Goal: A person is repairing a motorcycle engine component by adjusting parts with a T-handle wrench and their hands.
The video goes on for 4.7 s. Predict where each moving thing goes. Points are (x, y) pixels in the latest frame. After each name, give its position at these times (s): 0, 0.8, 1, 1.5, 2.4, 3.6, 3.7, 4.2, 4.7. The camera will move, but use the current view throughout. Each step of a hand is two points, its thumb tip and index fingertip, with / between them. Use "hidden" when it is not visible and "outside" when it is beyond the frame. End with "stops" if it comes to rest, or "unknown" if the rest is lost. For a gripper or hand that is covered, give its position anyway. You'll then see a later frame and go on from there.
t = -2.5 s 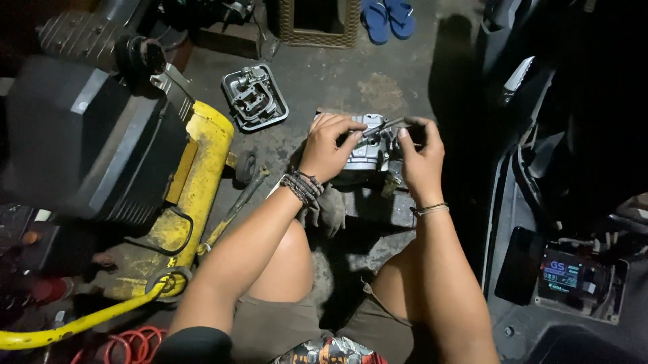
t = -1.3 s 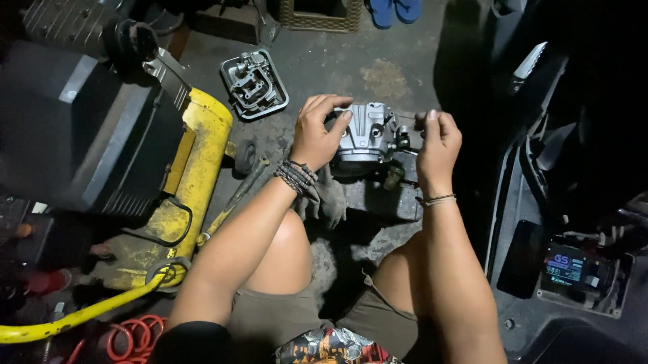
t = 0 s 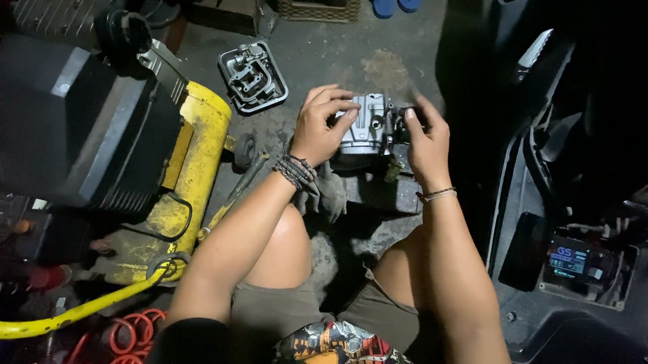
T-handle wrench: (407, 105) (393, 113) (384, 115) (402, 103) (458, 151) (435, 170) (438, 169) (436, 167) (446, 162)
left hand: (355, 110)/(358, 106) (352, 109)/(355, 105) (351, 108)/(352, 101) (355, 118)/(355, 105) (380, 124)/(380, 97) (376, 130)/(374, 99) stops
right hand: (411, 111)/(413, 93) (417, 109)/(411, 118) (402, 126)/(410, 100) (394, 109)/(393, 117) (418, 129)/(411, 116) (400, 135)/(393, 123) (403, 133)/(396, 120) (403, 130)/(393, 119) (407, 130)/(391, 122)

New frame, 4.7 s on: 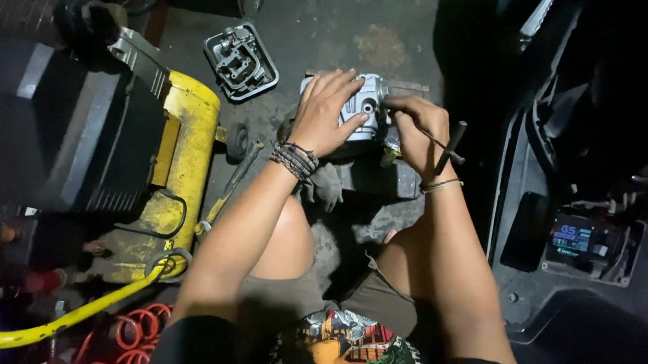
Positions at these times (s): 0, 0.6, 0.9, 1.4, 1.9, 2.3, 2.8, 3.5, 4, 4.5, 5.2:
T-handle wrench: (441, 146) (440, 146) (457, 149) (426, 149) (406, 160) (406, 159) (409, 156) (373, 160) (375, 164) (381, 164) (419, 149)
silver cylinder head: (357, 109) (358, 108) (358, 108) (350, 107) (348, 106) (347, 107) (348, 108) (340, 105) (337, 104) (337, 104) (351, 112)
grey rag: (325, 186) (325, 186) (325, 186) (325, 186) (325, 186) (325, 186) (325, 186) (301, 168) (302, 165) (302, 163) (313, 163)
left hand: (367, 115)/(364, 80) (366, 115)/(363, 79) (365, 116)/(354, 72) (360, 124)/(344, 70) (360, 122)/(343, 68) (360, 123)/(344, 67) (358, 123)/(343, 67) (302, 113)/(299, 101) (305, 111)/(304, 104) (305, 107)/(304, 102) (323, 91)/(316, 84)
right hand: (399, 113)/(382, 105) (397, 113)/(399, 79) (411, 116)/(418, 79) (387, 114)/(386, 83) (382, 118)/(380, 90) (375, 120)/(371, 93) (378, 118)/(375, 93) (344, 121)/(338, 98) (340, 122)/(333, 102) (337, 123)/(330, 104) (387, 112)/(382, 88)

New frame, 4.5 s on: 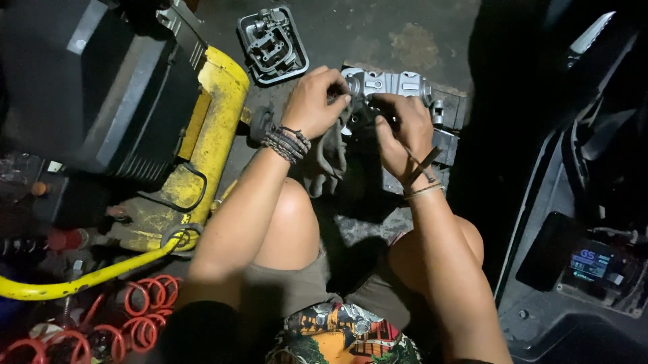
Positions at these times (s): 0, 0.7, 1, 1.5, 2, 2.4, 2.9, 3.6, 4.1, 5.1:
T-handle wrench: (418, 164) (461, 154) (458, 149) (452, 146) (460, 147) (456, 146) (465, 148) (477, 151) (479, 162) (442, 138)
silver cylinder head: (380, 98) (396, 108) (396, 106) (394, 108) (397, 107) (396, 104) (397, 107) (397, 106) (398, 111) (385, 101)
grey rag: (329, 155) (344, 156) (347, 157) (346, 158) (348, 156) (349, 157) (348, 155) stops
left hand: (345, 98)/(344, 92) (363, 83)/(359, 75) (373, 87)/(370, 79) (378, 88)/(379, 74) (376, 81)/(373, 77) (382, 70)/(376, 67) (369, 70)/(364, 75) (372, 76)/(373, 81) (356, 59)/(354, 58) (370, 81)/(372, 74)
right hand: (378, 118)/(374, 97) (433, 112)/(432, 87) (427, 105)/(427, 79) (420, 104)/(422, 79) (425, 108)/(430, 79) (421, 107)/(425, 78) (434, 110)/(435, 83) (443, 109)/(444, 83) (444, 116)/(447, 91) (401, 101)/(392, 88)

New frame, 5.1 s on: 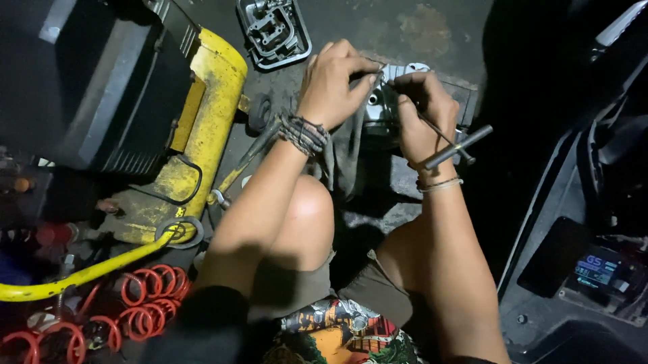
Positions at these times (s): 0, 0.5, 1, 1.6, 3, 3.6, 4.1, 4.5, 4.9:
T-handle wrench: (448, 142) (453, 143) (445, 139) (438, 136) (462, 137) (499, 147) (500, 151) (490, 158) (480, 153)
silver cylinder head: (388, 97) (388, 99) (388, 100) (388, 99) (398, 101) (401, 99) (399, 98) (400, 100) (393, 100)
grey rag: (346, 150) (345, 156) (345, 158) (343, 157) (347, 172) (350, 172) (348, 164) (350, 172) (352, 178)
left hand: (373, 75)/(376, 67) (374, 84)/(378, 68) (375, 83)/(378, 72) (375, 81)/(375, 77) (385, 80)/(384, 82) (383, 78)/(392, 75) (386, 69)/(386, 75) (394, 98)/(388, 94) (377, 106)/(394, 101)
right hand: (405, 100)/(397, 84) (411, 97)/(406, 80) (405, 96)/(394, 83) (403, 99)/(393, 88) (431, 88)/(426, 76) (467, 92)/(463, 84) (467, 94)/(466, 85) (447, 113)/(442, 100) (432, 116)/(426, 101)

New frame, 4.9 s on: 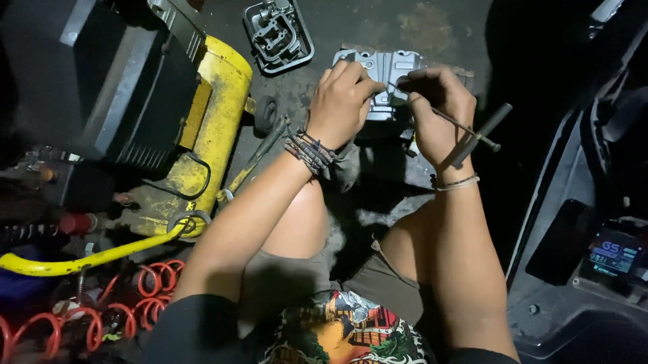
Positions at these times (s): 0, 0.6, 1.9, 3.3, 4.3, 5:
T-handle wrench: (464, 127) (439, 145) (450, 134) (445, 142) (453, 140) (445, 128)
left hand: (367, 93)/(382, 86) (366, 87)/(377, 80) (369, 89)/(375, 88) (360, 74)/(373, 76) (377, 77)/(383, 76) (374, 63)/(385, 63)
right hand: (415, 94)/(408, 80) (397, 104)/(393, 91) (403, 100)/(400, 99) (399, 100)/(397, 101) (410, 101)/(406, 94) (400, 86)/(397, 84)

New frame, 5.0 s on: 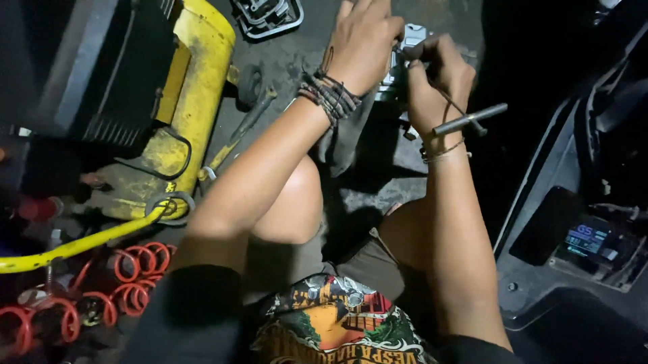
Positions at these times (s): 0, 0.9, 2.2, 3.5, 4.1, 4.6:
T-handle wrench: (461, 112) (479, 115) (474, 111) (494, 121) (465, 117) (452, 117)
left hand: (382, 32)/(395, 33) (389, 54)/(392, 51) (387, 45)/(393, 43) (364, 27)/(371, 26) (382, 50)/(382, 48) (374, 42)/(383, 46)
right hand: (416, 63)/(412, 59) (424, 72)/(420, 68) (416, 66)/(413, 65) (436, 66)/(437, 57) (413, 69)/(409, 61) (406, 64)/(403, 63)

